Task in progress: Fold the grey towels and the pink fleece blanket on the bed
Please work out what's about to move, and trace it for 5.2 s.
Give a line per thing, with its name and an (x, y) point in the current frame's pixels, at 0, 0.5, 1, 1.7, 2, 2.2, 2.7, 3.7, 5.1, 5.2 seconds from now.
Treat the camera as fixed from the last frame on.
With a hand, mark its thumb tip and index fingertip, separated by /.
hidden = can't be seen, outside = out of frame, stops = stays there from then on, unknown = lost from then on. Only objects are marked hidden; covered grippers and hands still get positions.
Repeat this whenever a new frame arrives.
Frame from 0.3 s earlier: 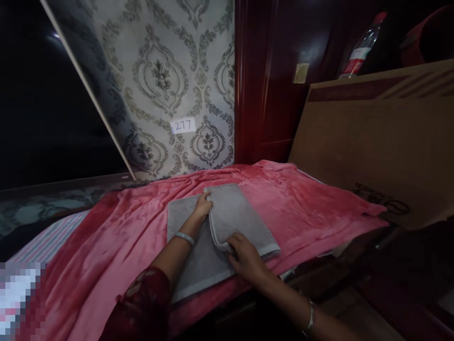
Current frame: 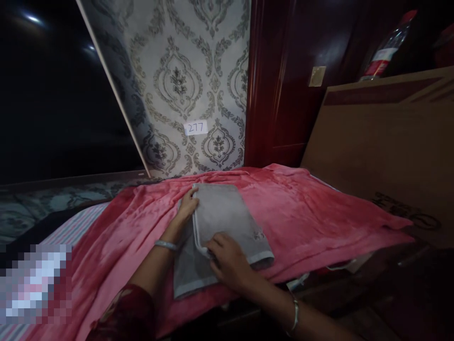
left hand: (198, 203)/(198, 190) (193, 210)/(194, 196) (187, 213)/(187, 201) (204, 220)/(201, 204) (212, 244)/(210, 224) (211, 244)/(209, 223) (208, 286)/(205, 249) (210, 217)/(209, 204) (226, 200)/(230, 197) (226, 200)/(230, 196)
right hand: (214, 260)/(203, 253) (203, 270)/(192, 268) (190, 279)/(184, 277) (222, 246)/(216, 226) (225, 265)/(217, 241) (226, 263)/(218, 241) (219, 263)/(212, 244) (193, 282)/(182, 258) (225, 255)/(213, 236) (228, 274)/(212, 250)

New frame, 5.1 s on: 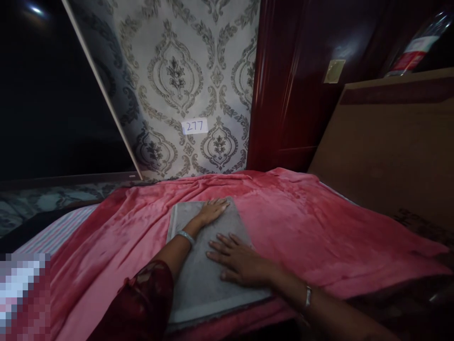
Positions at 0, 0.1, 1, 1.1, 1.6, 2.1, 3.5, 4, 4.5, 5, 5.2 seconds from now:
grey towel: (210, 250) (210, 250) (210, 250) (210, 250) (210, 250) (210, 250) (210, 250) (209, 253) (208, 256) (204, 229) (200, 166)
left hand: (224, 208)/(229, 204) (225, 209)/(229, 204) (194, 214)/(197, 205) (194, 213)/(197, 205) (195, 215)/(197, 205) (194, 214)/(196, 205) (195, 226)/(188, 214) unknown
right hand: (218, 281)/(206, 254) (221, 308)/(204, 274) (192, 292)/(178, 266) (193, 317)/(175, 288) (176, 299)/(167, 269) outside/(144, 335) (216, 223)/(215, 211) (236, 210)/(236, 200) (229, 216)/(226, 207) (232, 191)/(232, 185) (247, 175)/(248, 161)

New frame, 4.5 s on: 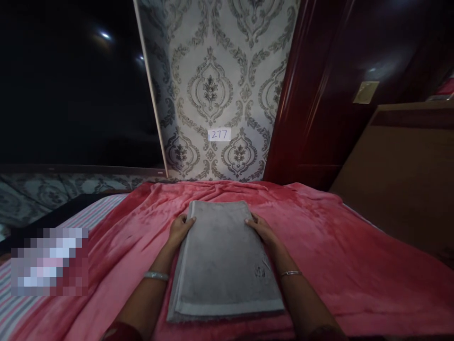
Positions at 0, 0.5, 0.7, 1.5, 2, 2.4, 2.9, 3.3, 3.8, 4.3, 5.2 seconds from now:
grey towel: (222, 254) (225, 226) (231, 168) (224, 253) stops
left hand: (197, 217)/(192, 222) (199, 198)/(195, 193) (192, 179)/(187, 171) unknown
right hand: (244, 220)/(242, 213) (251, 196)/(251, 191) (269, 182)/(271, 169) (263, 274)/(264, 247) (270, 310)/(269, 263) (258, 266)/(246, 246) (220, 247)/(211, 231) (224, 218)/(223, 207) (193, 269)/(180, 258) (200, 219)/(197, 210) (238, 258)/(228, 241)

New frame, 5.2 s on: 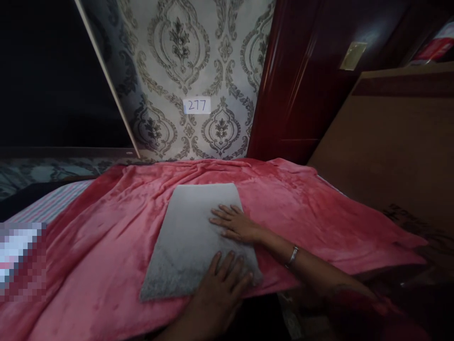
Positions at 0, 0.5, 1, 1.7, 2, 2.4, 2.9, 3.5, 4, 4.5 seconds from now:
left hand: (238, 295)/(254, 274) (242, 295)/(252, 276) (216, 306)/(230, 284) (166, 319)/(176, 294) (169, 313)/(179, 291) (170, 307)/(180, 291) (178, 307)/(190, 289) (228, 299)/(236, 279) (212, 299)/(226, 281) (149, 272)/(147, 251)
right hand: (219, 235)/(209, 220) (218, 192)/(216, 185) (208, 217)/(201, 205) (182, 249)/(173, 230) (165, 279)/(148, 274) (187, 205)/(182, 195) (194, 226)/(185, 214) (217, 207)/(211, 197) (226, 202)/(227, 189) (256, 250)/(250, 237)

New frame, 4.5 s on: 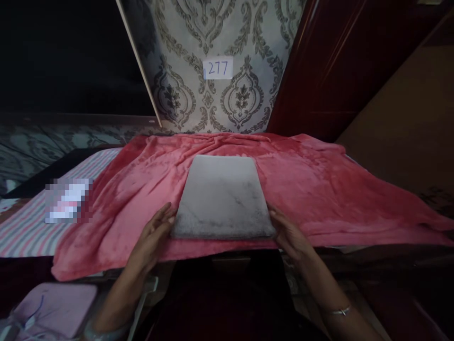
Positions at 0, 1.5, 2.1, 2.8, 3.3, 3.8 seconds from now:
right hand: (269, 211)/(264, 202) (268, 206)/(260, 202) (258, 206)/(260, 190) (257, 205)/(253, 194) (257, 192)/(260, 182) unknown

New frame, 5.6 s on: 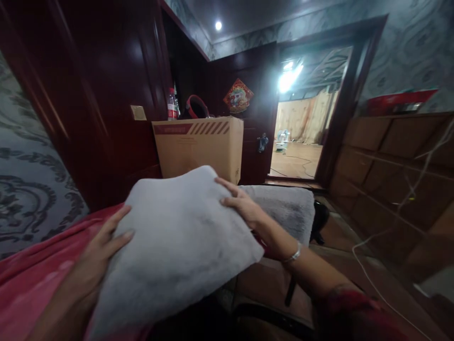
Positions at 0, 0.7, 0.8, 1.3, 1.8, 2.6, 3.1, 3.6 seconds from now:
grey towel: (177, 239) (271, 202) (271, 202) (271, 203) (271, 209) (271, 209) (271, 209) hidden
left hand: (137, 227)/(128, 210) (244, 186)/(242, 176) (243, 187)/(241, 177) (241, 186)/(241, 176) (258, 199)/(255, 173) (256, 212)/(254, 184) (136, 306)/(137, 274) outside
right hand: (219, 204)/(214, 179) (300, 189)/(300, 174) (299, 189)/(299, 175) (302, 189)/(301, 181) (283, 203)/(279, 178) (286, 206)/(280, 184) unknown

